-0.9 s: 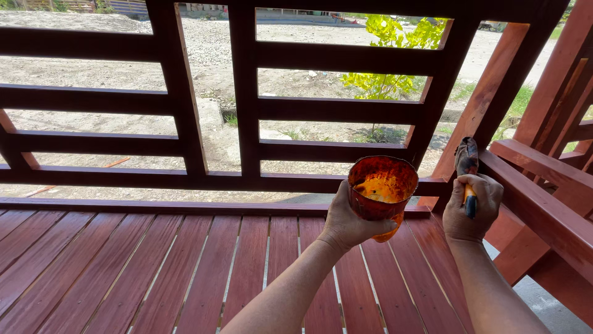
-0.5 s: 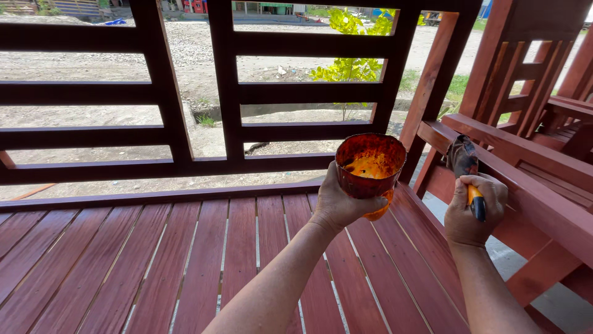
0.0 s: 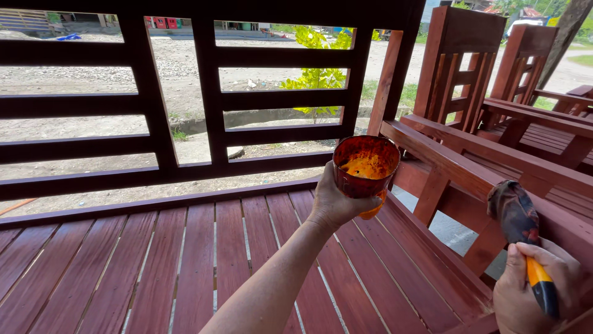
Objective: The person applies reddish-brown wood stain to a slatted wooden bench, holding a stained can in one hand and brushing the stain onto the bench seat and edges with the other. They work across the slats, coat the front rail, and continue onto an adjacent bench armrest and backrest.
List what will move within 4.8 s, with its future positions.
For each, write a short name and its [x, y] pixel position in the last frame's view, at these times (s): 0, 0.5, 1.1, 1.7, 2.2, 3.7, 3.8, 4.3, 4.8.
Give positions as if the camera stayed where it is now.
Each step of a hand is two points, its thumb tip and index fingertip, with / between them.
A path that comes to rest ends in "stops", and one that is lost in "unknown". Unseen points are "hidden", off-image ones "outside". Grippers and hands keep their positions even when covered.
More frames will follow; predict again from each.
left hand: [380, 200]/[352, 161] [480, 248]/[449, 201] [473, 251]/[446, 205] [475, 253]/[449, 206] [457, 236]/[428, 193] [428, 222]/[400, 182] [423, 212]/[397, 174] [367, 180]/[343, 147] [353, 172]/[333, 146]
right hand: [516, 256]/[521, 263] outside [566, 293]/[582, 297] outside outside outside outside [445, 202]/[450, 200] [383, 147]/[387, 144]

